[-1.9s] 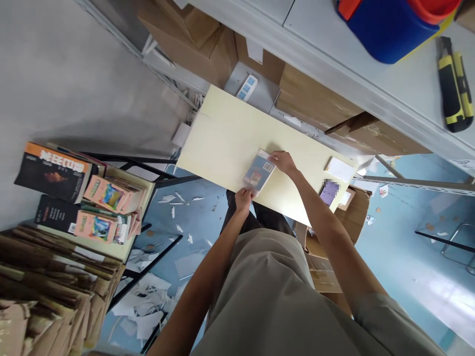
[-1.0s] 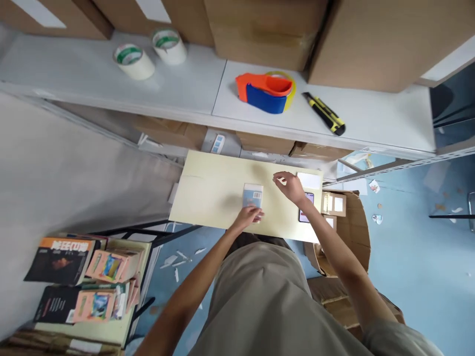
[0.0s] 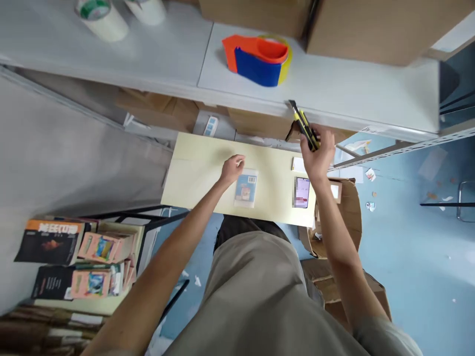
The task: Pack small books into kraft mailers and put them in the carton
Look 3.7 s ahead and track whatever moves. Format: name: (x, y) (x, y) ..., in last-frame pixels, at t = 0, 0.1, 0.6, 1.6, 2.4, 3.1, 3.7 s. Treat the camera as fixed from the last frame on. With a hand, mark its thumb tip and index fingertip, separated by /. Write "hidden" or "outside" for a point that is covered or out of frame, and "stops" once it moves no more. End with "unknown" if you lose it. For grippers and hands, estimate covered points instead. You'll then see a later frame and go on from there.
yellow and black utility knife: (305, 127) (291, 151) (258, 188) (239, 180) (239, 183) (233, 216) (285, 159)
left hand: (244, 161)/(246, 158) (233, 178)/(234, 170) (235, 192)/(237, 179) (228, 189)/(234, 174) (224, 187)/(235, 174) (224, 185)/(236, 173) (259, 165)/(266, 159)
right hand: (306, 137)/(308, 123) (290, 159)/(292, 148) (258, 192)/(259, 185) (234, 184)/(239, 172) (233, 191)/(234, 176) (228, 222)/(228, 218) (284, 170)/(288, 152)

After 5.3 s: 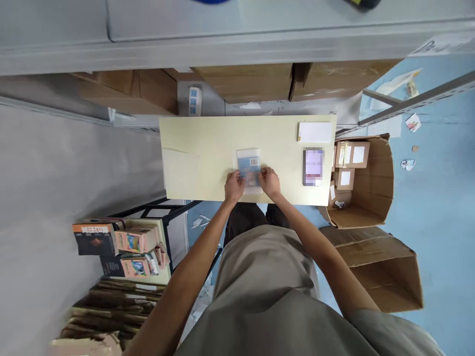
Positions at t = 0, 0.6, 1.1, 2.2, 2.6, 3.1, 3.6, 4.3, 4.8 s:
small blue book in translucent wrap: (249, 170) (261, 175) (254, 168) (252, 172) (255, 167) (235, 174) (173, 187) (176, 147) (172, 145)
left hand: (242, 178)/(242, 171) (254, 175)/(249, 171) (255, 173)/(251, 178) (252, 171)/(245, 170) (261, 180)/(252, 161) (228, 181)/(227, 170) (165, 198)/(178, 181) (169, 154)/(171, 151) (164, 151)/(164, 148)
right hand: (260, 173)/(261, 171) (266, 174)/(264, 174) (261, 172)/(263, 163) (264, 165)/(258, 177) (258, 164)/(253, 172) (245, 169)/(247, 164) (178, 188)/(193, 185) (185, 149)/(187, 151) (184, 147)/(185, 150)

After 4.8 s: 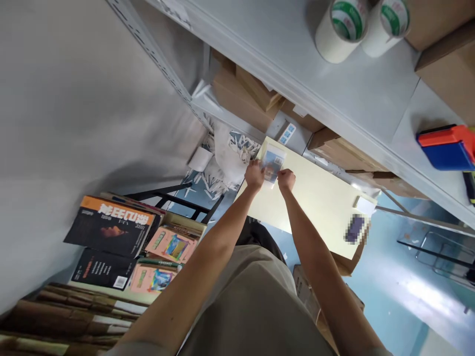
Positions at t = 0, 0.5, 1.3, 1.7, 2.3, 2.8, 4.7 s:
kraft cardboard mailer box: outside outside outside outside outside (196, 348) (322, 215)
left hand: (264, 168)/(260, 163) (226, 228)/(228, 226) outside outside outside outside (320, 213)/(305, 199)
right hand: (280, 172)/(277, 174) (259, 220)/(262, 223) outside/(194, 352) outside outside outside/(244, 335) (361, 232)/(352, 214)

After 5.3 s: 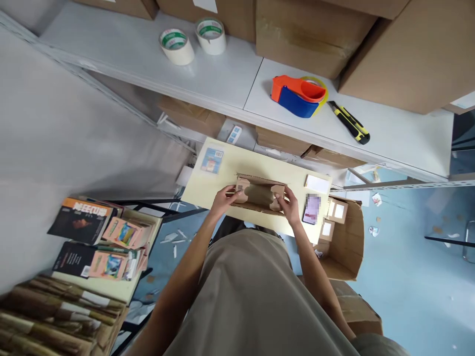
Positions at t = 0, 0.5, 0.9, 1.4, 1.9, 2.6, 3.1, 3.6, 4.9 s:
kraft cardboard mailer box: (260, 195) (260, 190) (259, 188) (259, 187) (259, 187) (259, 186) (259, 182) (258, 183) (255, 187)
left hand: (243, 191)/(240, 188) (242, 190)/(239, 184) (240, 189)/(240, 182) (236, 191)/(238, 180) (241, 187)/(241, 174) (241, 184)/(242, 177) (239, 177)/(242, 174) (238, 177)/(239, 175) (240, 160)/(239, 158)
right hand: (277, 194)/(280, 184) (277, 194)/(281, 183) (276, 200)/(281, 184) (276, 207)/(282, 188) (277, 194)/(287, 178) (277, 193)/(278, 187) (277, 189)/(278, 186) (277, 189)/(278, 187) (288, 170)/(292, 167)

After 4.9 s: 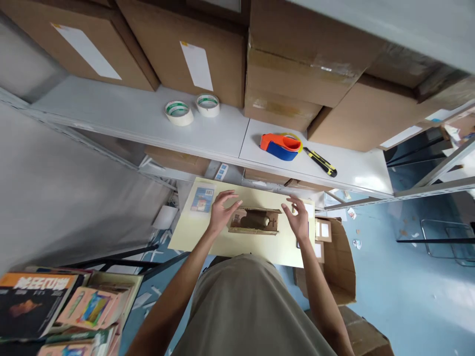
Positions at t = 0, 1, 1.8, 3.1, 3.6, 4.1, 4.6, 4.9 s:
kraft cardboard mailer box: (254, 221) (254, 221) (246, 216) (256, 218) (259, 219) (258, 220) (264, 222) (266, 220)
orange and blue tape dispenser: (281, 146) (253, 203) (238, 232) (240, 223) (238, 224) (238, 229) (242, 230) (266, 227)
left hand: (240, 200)/(238, 197) (247, 219)/(244, 216) (219, 217)/(228, 221) (230, 213)/(233, 219) (235, 217)/(232, 211) (245, 231)/(247, 209) (244, 228)/(245, 223) (244, 229)/(245, 221)
right hand: (284, 203)/(285, 200) (247, 216)/(255, 206) (236, 244)/(244, 234) (230, 226)/(253, 230) (228, 228)/(252, 231) (229, 233)/(252, 233) (231, 233)/(257, 234) (257, 229)/(278, 229)

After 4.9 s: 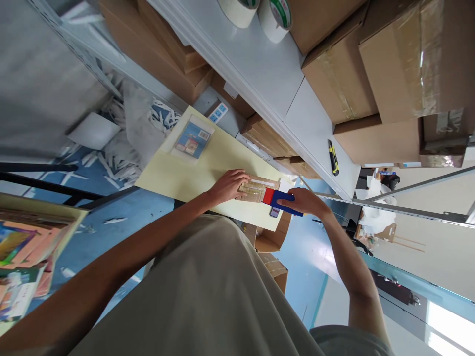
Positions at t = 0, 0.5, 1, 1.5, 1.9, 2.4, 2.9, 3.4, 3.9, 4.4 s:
kraft cardboard mailer box: (257, 189) (263, 189) (258, 189) (256, 189) (254, 189) (246, 187) (243, 185) (249, 185) (241, 186) (242, 186)
orange and blue tape dispenser: (281, 201) (276, 194) (275, 194) (273, 195) (275, 195) (290, 202) (286, 203) (282, 200) stops
left hand: (245, 193)/(249, 186) (248, 190)/(246, 179) (246, 188)/(239, 185) (244, 185)/(238, 184) (241, 181)/(238, 182) (230, 175)/(227, 175) (228, 172)/(224, 173) (238, 173)/(232, 171) (230, 173)/(225, 171) (230, 173)/(226, 172)
right hand: (275, 201)/(290, 206) (270, 196)/(279, 196) (272, 196)/(276, 192) (273, 195)/(274, 193) (273, 195)/(275, 195) (288, 202)/(292, 207) (285, 202)/(285, 207) (281, 199)/(283, 201) (283, 203)/(285, 205) (284, 205)/(283, 203)

